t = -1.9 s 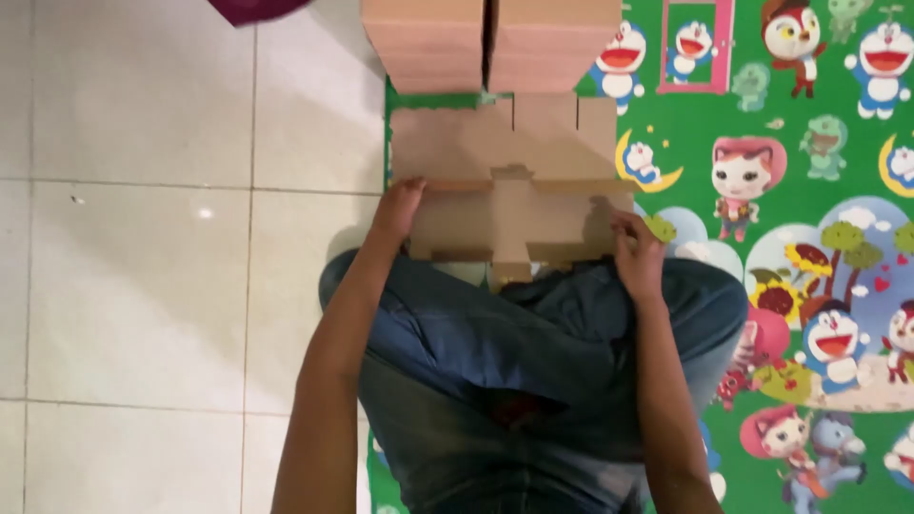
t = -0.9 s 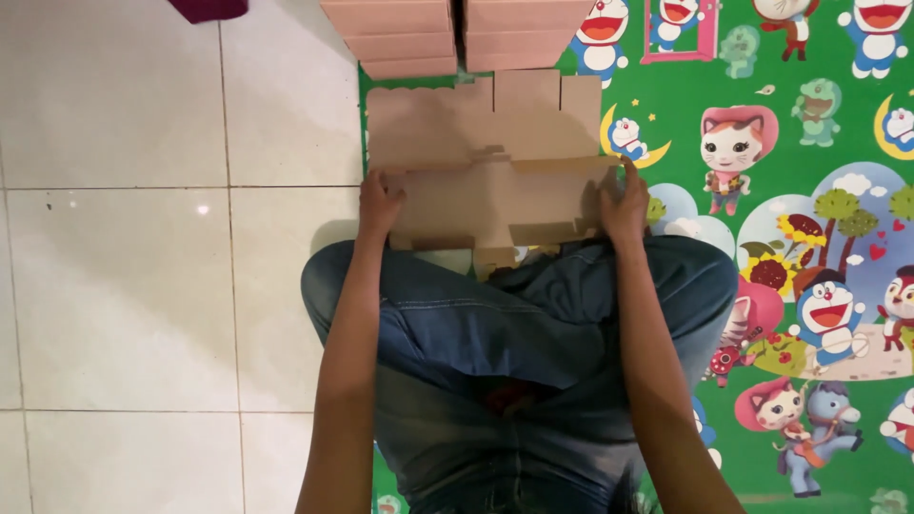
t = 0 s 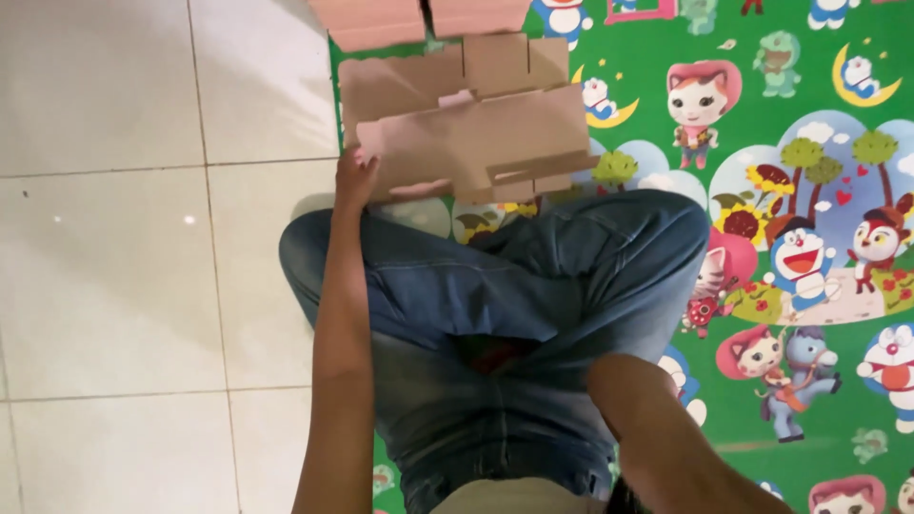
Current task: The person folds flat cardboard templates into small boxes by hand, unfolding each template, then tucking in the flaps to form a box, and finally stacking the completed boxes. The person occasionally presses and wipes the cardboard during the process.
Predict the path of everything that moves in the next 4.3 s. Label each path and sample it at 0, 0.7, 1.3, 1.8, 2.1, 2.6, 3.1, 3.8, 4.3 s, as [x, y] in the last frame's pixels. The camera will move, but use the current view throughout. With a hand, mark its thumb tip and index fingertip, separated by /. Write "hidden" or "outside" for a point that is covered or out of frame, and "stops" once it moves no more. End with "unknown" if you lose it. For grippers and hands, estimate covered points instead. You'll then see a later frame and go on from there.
brown cardboard box template: [477, 146] [483, 156] [480, 147] [475, 149] [470, 153] [467, 154] [467, 155] [461, 167] [464, 164]
left hand: [380, 157]/[362, 148] [521, 194]/[532, 166] [596, 170]/[604, 136] [541, 177]/[550, 149] [507, 189]/[510, 182] [519, 188]/[516, 180] [518, 190]/[518, 185] [517, 201]/[514, 194] [521, 203]/[518, 194]

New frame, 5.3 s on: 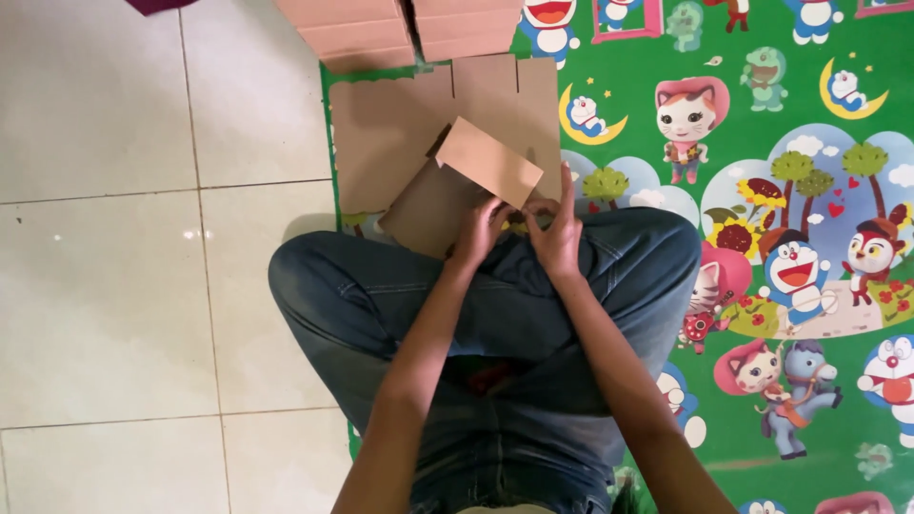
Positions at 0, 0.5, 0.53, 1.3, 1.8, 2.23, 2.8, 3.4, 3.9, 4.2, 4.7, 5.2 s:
brown cardboard box template: [464, 186] [468, 185] [469, 184] [477, 176] [463, 163] [458, 160] [427, 159] [425, 157] [423, 162] [423, 160] [434, 159] [435, 162]
left hand: [513, 209]/[513, 197] [512, 205]/[518, 200] [513, 206]/[519, 202] [510, 207]/[534, 191] [512, 205]/[530, 197] [498, 208]/[510, 202] [447, 219]/[457, 209] [467, 216]/[470, 199] [500, 210]/[491, 218] [500, 213]/[498, 218] [506, 229]/[501, 221] [510, 223]/[505, 229]
right hand: [527, 214]/[562, 168] [506, 228]/[532, 202] [506, 225]/[532, 203] [547, 206]/[548, 215] [544, 193]/[528, 223] [546, 183]/[534, 231] [514, 164]/[523, 151] [500, 199]/[500, 186] [515, 187]/[514, 190] [507, 191]/[506, 183] [504, 215]/[511, 185] [504, 214]/[505, 182]

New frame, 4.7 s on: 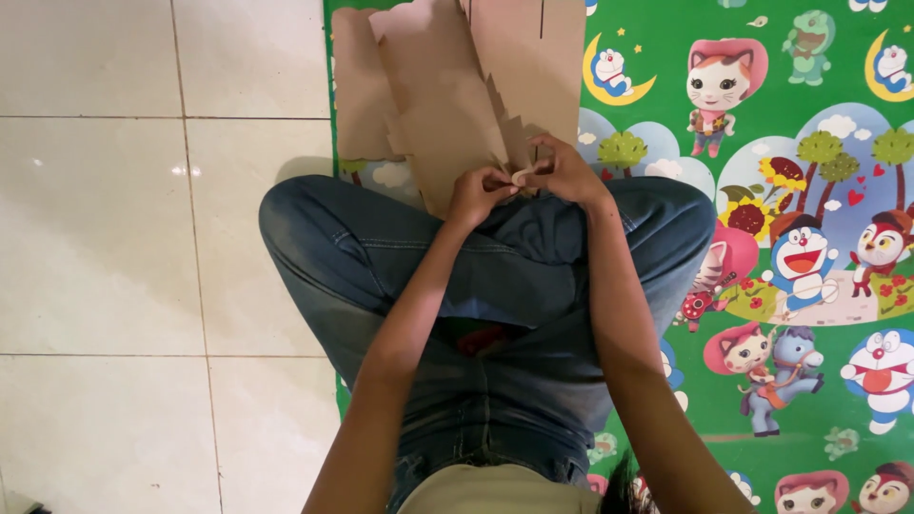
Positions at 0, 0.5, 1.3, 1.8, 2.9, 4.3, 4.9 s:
brown cardboard box template: [447, 109] [448, 112] [445, 110] [446, 110] [454, 109] [455, 112] [466, 118]
left hand: [516, 193]/[511, 183] [523, 187]/[515, 192] [520, 196]/[516, 200] [513, 195]/[510, 204] [516, 186]/[511, 178] [508, 179]/[515, 174] [432, 157]/[438, 145]
right hand: [519, 178]/[528, 145] [519, 178]/[523, 142] [517, 181]/[519, 147] [515, 189]/[518, 160] [525, 179]/[527, 171] [525, 174]/[535, 189] [521, 158]/[542, 129]

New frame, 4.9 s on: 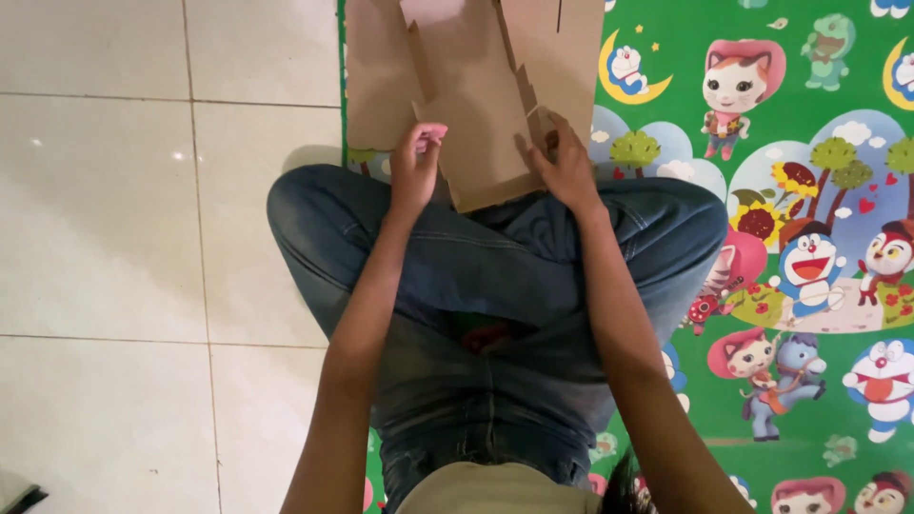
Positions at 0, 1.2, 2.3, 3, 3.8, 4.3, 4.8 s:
brown cardboard box template: [476, 103] [457, 147] [453, 151] [451, 151] [462, 127] [464, 134] [476, 153]
left hand: [439, 141]/[446, 129] [503, 143]/[497, 143] [506, 164]/[495, 160] [516, 149]/[505, 145] [507, 153]/[506, 143] [509, 161]/[509, 145] [516, 172]/[511, 145]
right hand: [529, 146]/[552, 117] [514, 141]/[522, 147] [510, 135]/[517, 150] [512, 137]/[518, 152] [511, 152]/[516, 158] [504, 154]/[508, 158] [511, 163]/[529, 163]

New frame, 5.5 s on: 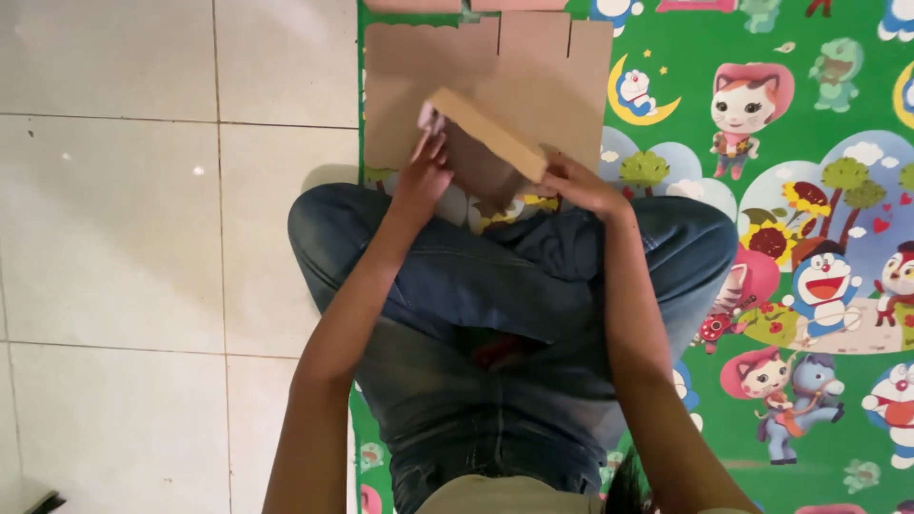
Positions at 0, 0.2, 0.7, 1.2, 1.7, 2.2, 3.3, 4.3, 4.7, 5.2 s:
brown cardboard box template: [484, 147] [464, 114] [459, 121] [452, 111] [448, 105] [459, 107] [457, 121] [455, 123] [453, 124] [467, 126]
left hand: [457, 170]/[453, 167] [476, 161]/[473, 156] [503, 166]/[489, 133] [489, 148]/[488, 146] [479, 137]/[491, 153] [507, 182]/[511, 143] [498, 159]/[494, 158] [499, 175]/[494, 168] [495, 179]/[496, 172] [502, 175]/[507, 157]
right hand: [536, 171]/[536, 163] [575, 135]/[556, 132] [500, 186]/[527, 126] [520, 153]/[536, 148] [502, 170]/[527, 148] [521, 147]/[525, 142] [509, 155]/[519, 158] [503, 170]/[511, 167] [503, 169]/[510, 172] [514, 161]/[520, 167]

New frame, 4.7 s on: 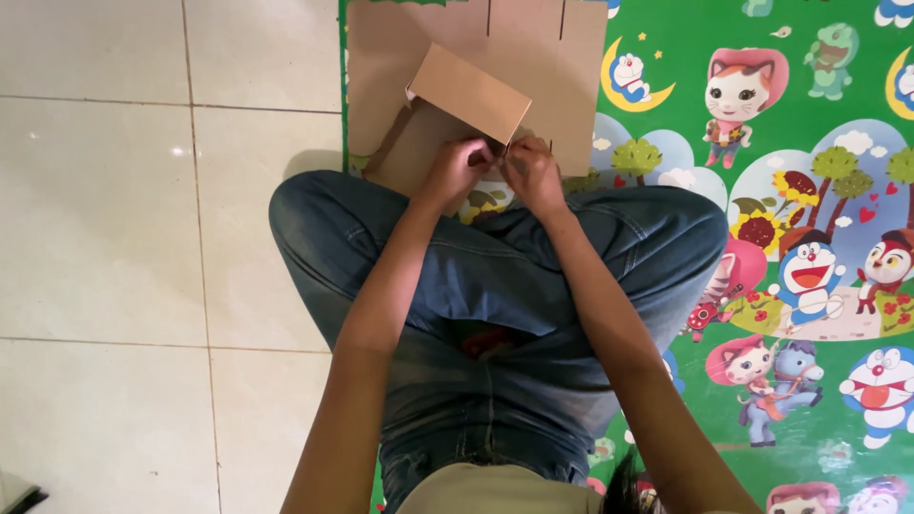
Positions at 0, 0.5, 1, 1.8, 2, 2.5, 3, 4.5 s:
brown cardboard box template: [448, 114] [463, 116] [461, 119] [459, 119] [458, 121] [459, 120] [467, 115] [509, 106]
left hand: [491, 171]/[492, 164] [499, 167]/[504, 148] [496, 165]/[503, 154] [499, 161]/[506, 152] [505, 162]/[506, 151] [508, 166]/[504, 152] [500, 152]/[511, 139] [507, 185]/[500, 158]
right hand: [501, 161]/[507, 164] [512, 153]/[517, 159] [514, 165]/[516, 160] [506, 167]/[516, 163] [506, 169]/[514, 165] [503, 172]/[511, 165] [500, 160]/[519, 155] [552, 127]/[549, 151]

